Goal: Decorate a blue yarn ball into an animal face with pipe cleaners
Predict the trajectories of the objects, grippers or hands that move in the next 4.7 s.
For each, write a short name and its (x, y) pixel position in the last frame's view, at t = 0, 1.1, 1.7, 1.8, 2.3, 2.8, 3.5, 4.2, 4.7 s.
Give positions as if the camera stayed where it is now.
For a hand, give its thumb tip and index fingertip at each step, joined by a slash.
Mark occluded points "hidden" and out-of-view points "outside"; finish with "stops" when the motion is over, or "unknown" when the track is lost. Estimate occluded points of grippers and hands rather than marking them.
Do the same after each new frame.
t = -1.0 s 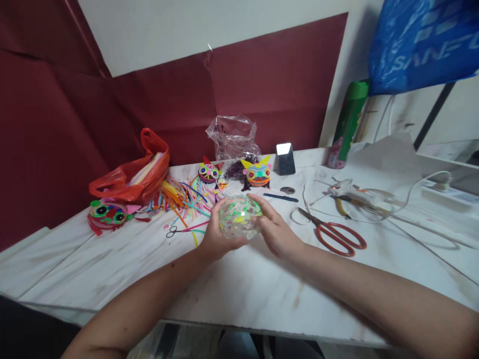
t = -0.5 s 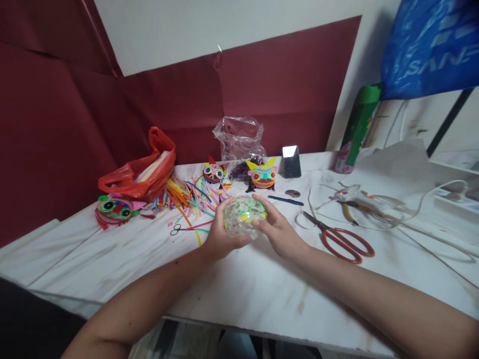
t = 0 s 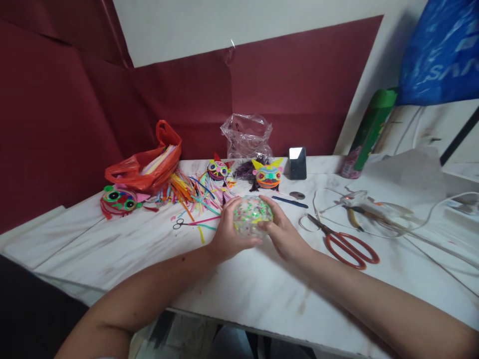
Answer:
clear ball with colorful bits inside: (253, 217) (252, 217) (251, 216) (249, 215) (246, 211) (248, 216) stops
left hand: (261, 242)/(240, 201) (260, 238)/(240, 200) (258, 238)/(239, 199) (257, 237)/(237, 197) (253, 236)/(231, 195) (254, 241)/(239, 200) (256, 242)/(240, 202) (257, 244)/(243, 203) (254, 244)/(239, 205)
right hand: (259, 223)/(259, 198) (249, 228)/(253, 200) (249, 228)/(253, 199) (250, 228)/(255, 196) (257, 216)/(256, 193) (259, 221)/(257, 197) (260, 221)/(258, 199) (260, 219)/(258, 199) (262, 217)/(257, 196)

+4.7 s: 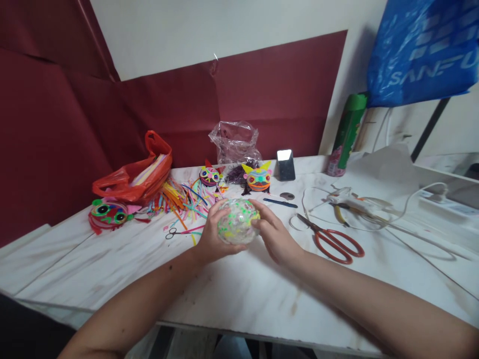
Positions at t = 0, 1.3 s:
right hand: (251, 221)/(246, 201) (241, 244)/(247, 200)

